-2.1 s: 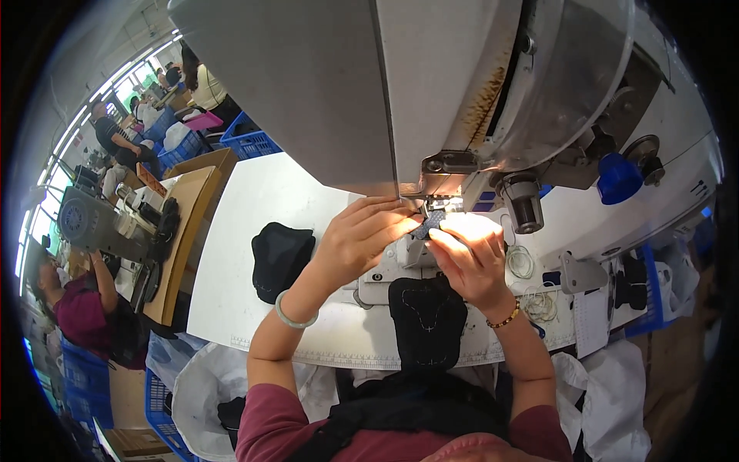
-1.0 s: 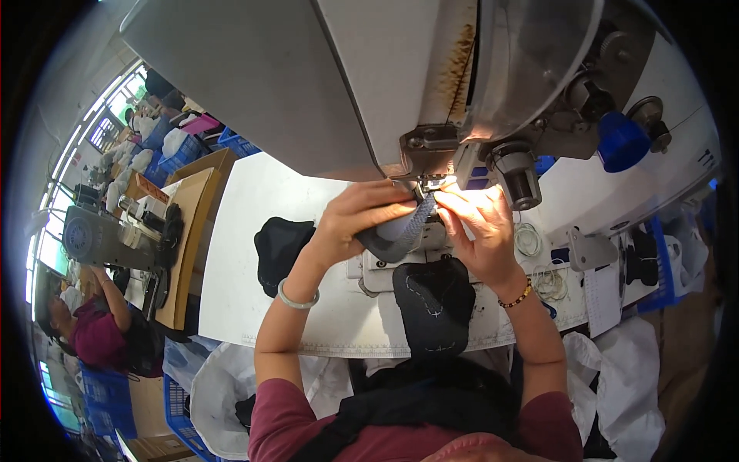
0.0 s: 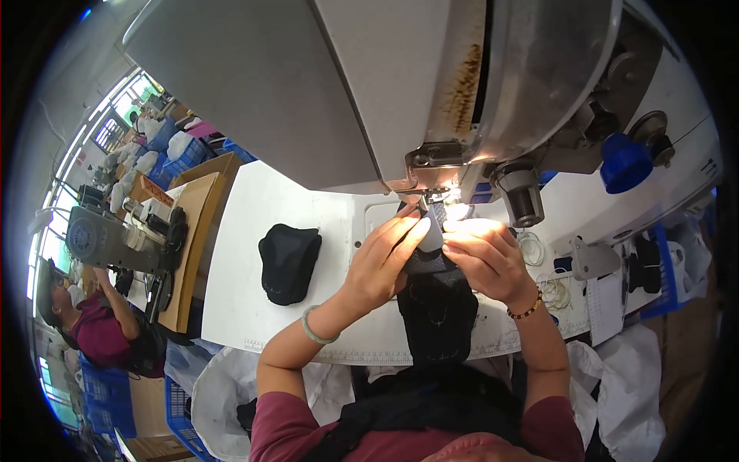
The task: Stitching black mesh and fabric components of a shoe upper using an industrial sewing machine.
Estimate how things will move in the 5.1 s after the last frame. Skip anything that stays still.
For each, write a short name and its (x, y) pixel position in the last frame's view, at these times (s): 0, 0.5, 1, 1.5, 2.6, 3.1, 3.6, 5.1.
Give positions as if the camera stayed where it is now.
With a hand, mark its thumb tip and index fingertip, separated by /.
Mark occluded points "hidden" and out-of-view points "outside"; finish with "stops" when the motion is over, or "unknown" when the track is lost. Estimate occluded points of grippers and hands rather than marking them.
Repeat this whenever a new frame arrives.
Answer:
black mesh shoe tongue with patch: (431, 240) (422, 233) (420, 218) (403, 213) (408, 241) (405, 238) (434, 241) (427, 233)
left hand: (400, 250)/(423, 223) (400, 233)/(418, 208) (408, 223)/(411, 203) (395, 171)/(405, 176) (402, 216)/(412, 195) (403, 215)/(411, 202) (431, 240)/(432, 224) (407, 216)/(412, 209)
right hand: (452, 256)/(450, 249) (449, 245)/(440, 233) (447, 235)/(438, 221) (443, 232)/(443, 215) (433, 259)/(419, 242) (448, 253)/(428, 239) (470, 246)/(462, 233) (466, 241)/(459, 227)

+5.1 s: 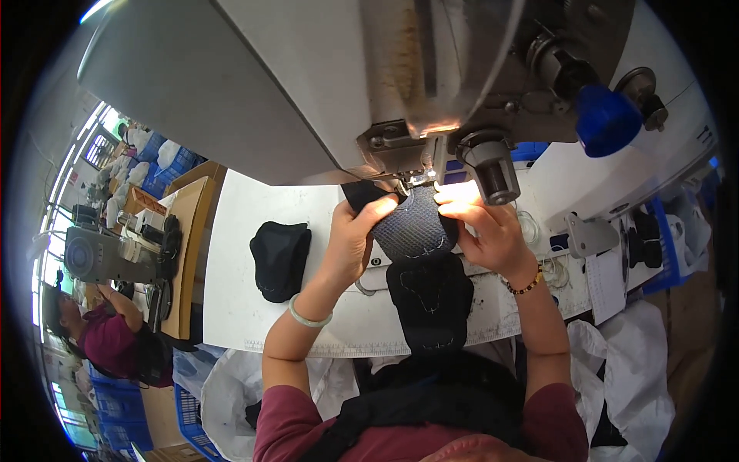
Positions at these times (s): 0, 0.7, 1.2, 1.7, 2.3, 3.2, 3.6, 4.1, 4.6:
black mesh shoe tongue with patch: (406, 219) (275, 240) (275, 262) stops
black mesh shoe tongue: (430, 304) (430, 304) (430, 304) (426, 299) (419, 253) (416, 252) (403, 252) (409, 226) (408, 225)
small black T-shaped patch: hidden (485, 220) (483, 222) (432, 282) (425, 234) (407, 230) (388, 233) (399, 198) (400, 204)
left hand: (390, 203)/(395, 196) (259, 208)/(263, 204) (399, 284)/(391, 256) (417, 278)/(411, 271) (419, 243)/(431, 239) (405, 231)/(417, 228) (379, 232)/(394, 223) (387, 185)/(400, 179) (387, 191)/(399, 185)
right hand: (453, 224)/(444, 211) (486, 224)/(493, 207) (496, 224)/(502, 218) (430, 303)/(436, 305) (436, 249)/(450, 251) (466, 232)/(479, 226) (435, 261)/(414, 264) (419, 247)/(416, 207) (420, 246)/(420, 210)

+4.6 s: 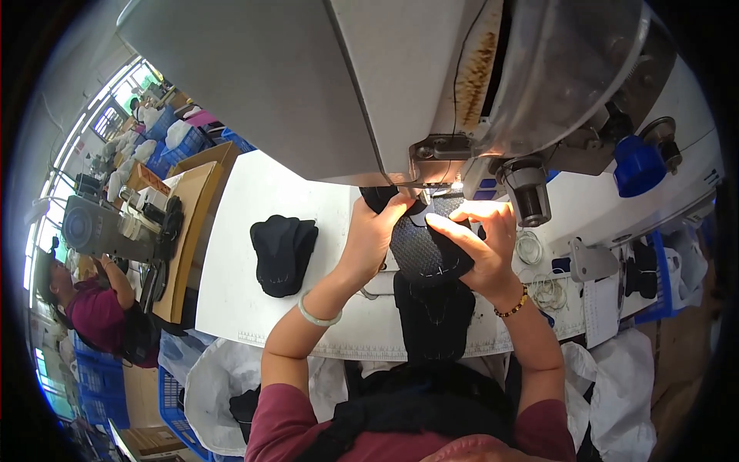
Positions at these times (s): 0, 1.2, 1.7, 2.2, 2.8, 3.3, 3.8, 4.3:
black mesh shoe tongue: (423, 233) (423, 223) (425, 220) (427, 219) (418, 226) (418, 230) (421, 226) (427, 225)
small black T-shaped patch: (417, 213) (414, 207) (405, 200) (389, 218) (397, 229) (411, 234) (423, 226) (428, 225)
left hand: (405, 198)/(417, 193) (405, 198)/(415, 192) (405, 201)/(411, 193) (412, 214)/(409, 206) (399, 204)/(402, 190) (403, 205)/(408, 194) (405, 223)/(409, 215) (409, 245)/(414, 205)
right hand: (431, 256)/(436, 220) (447, 253)/(428, 239) (455, 253)/(441, 234) (479, 224)/(469, 210) (473, 223)/(471, 218) (449, 240)/(440, 228) (462, 234)/(457, 228) (462, 232)/(459, 225)

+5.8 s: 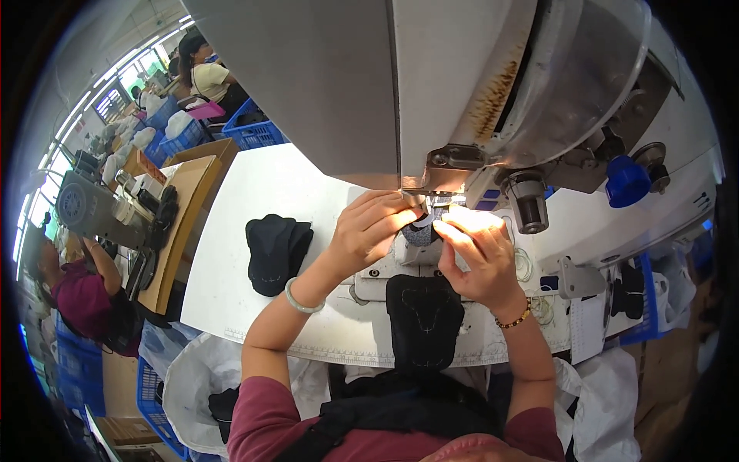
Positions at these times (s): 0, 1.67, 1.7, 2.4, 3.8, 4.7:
black mesh shoe tongue: (423, 229) (429, 217) (429, 217) (420, 232) (416, 232) (397, 212)
left hand: (397, 224)/(413, 211) (396, 228)/(414, 215) (395, 228)/(414, 216) (402, 244)/(417, 223) (404, 232)/(419, 214) (372, 183)/(379, 171)
right hand: (453, 246)/(441, 232) (455, 251)/(437, 230) (455, 250)/(438, 228) (463, 242)/(446, 219) (445, 254)/(436, 245) (435, 238)/(437, 224)

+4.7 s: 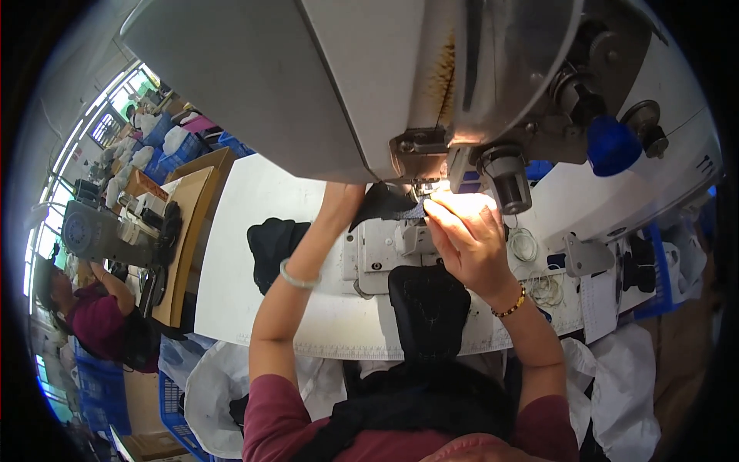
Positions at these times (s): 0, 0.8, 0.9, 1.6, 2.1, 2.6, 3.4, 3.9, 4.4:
black mesh shoe tongue: (390, 203) (391, 228) (392, 228) (398, 232) (425, 242) (427, 232) (412, 230) (411, 226) (418, 217)
small black T-shaped patch: hidden hidden hidden (391, 228) (403, 229) (401, 221) (397, 213) (398, 206) hidden
left hand: (364, 177)/(370, 164) (388, 196)/(402, 189) (387, 198)/(399, 192) (393, 208)/(399, 196) (415, 230)/(419, 226) (413, 222)/(415, 211) (402, 205)/(404, 195) (401, 203)/(405, 196) (409, 193)/(419, 188)
right hand: (430, 226)/(431, 212) (420, 244)/(408, 228) (420, 241)/(409, 225) (435, 246)/(422, 232) (459, 245)/(451, 228) (459, 240)/(451, 221) (454, 238)/(439, 221) (457, 231)/(438, 213) (476, 219)/(460, 211)

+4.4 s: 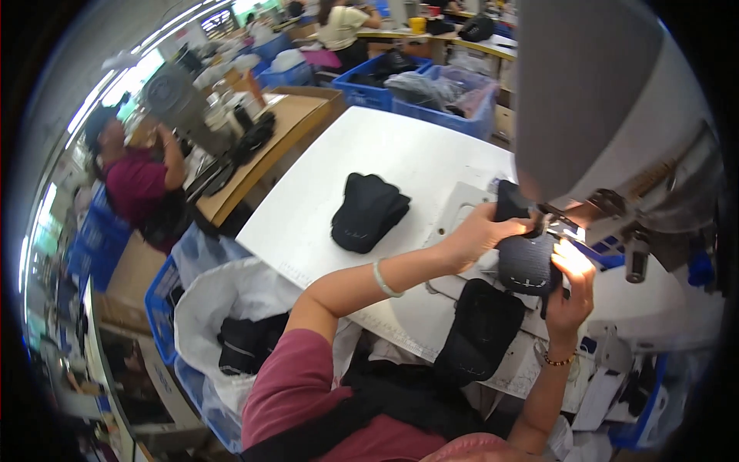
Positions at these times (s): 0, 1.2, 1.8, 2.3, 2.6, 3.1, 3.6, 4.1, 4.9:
black mesh shoe tongue: (523, 246) (371, 204) (355, 205) stops
black mesh shoe tongue: (480, 329) (480, 329) (480, 329) (477, 330) (464, 311) (443, 283) (459, 297) (489, 327) (486, 304)
small black T-shaped patch: (557, 296) (557, 296) (557, 296) (543, 277) (542, 270) (536, 259) (549, 272) (561, 285) hidden
left hand: (525, 222)/(531, 222) (392, 226)/(366, 172) (384, 229)/(363, 183) (462, 319)/(482, 304) (445, 299)/(474, 268) (427, 268)/(461, 243) (450, 287)/(460, 255) (491, 318)/(492, 281) (507, 303)/(512, 273)
right hand: (561, 272)/(556, 259) (593, 295)/(598, 290) (569, 325)/(574, 318) (533, 293)/(536, 292) (524, 283)/(526, 281) (515, 260)/(517, 258) (517, 265)/(520, 268) (575, 291)/(583, 284) (488, 306)/(493, 304)

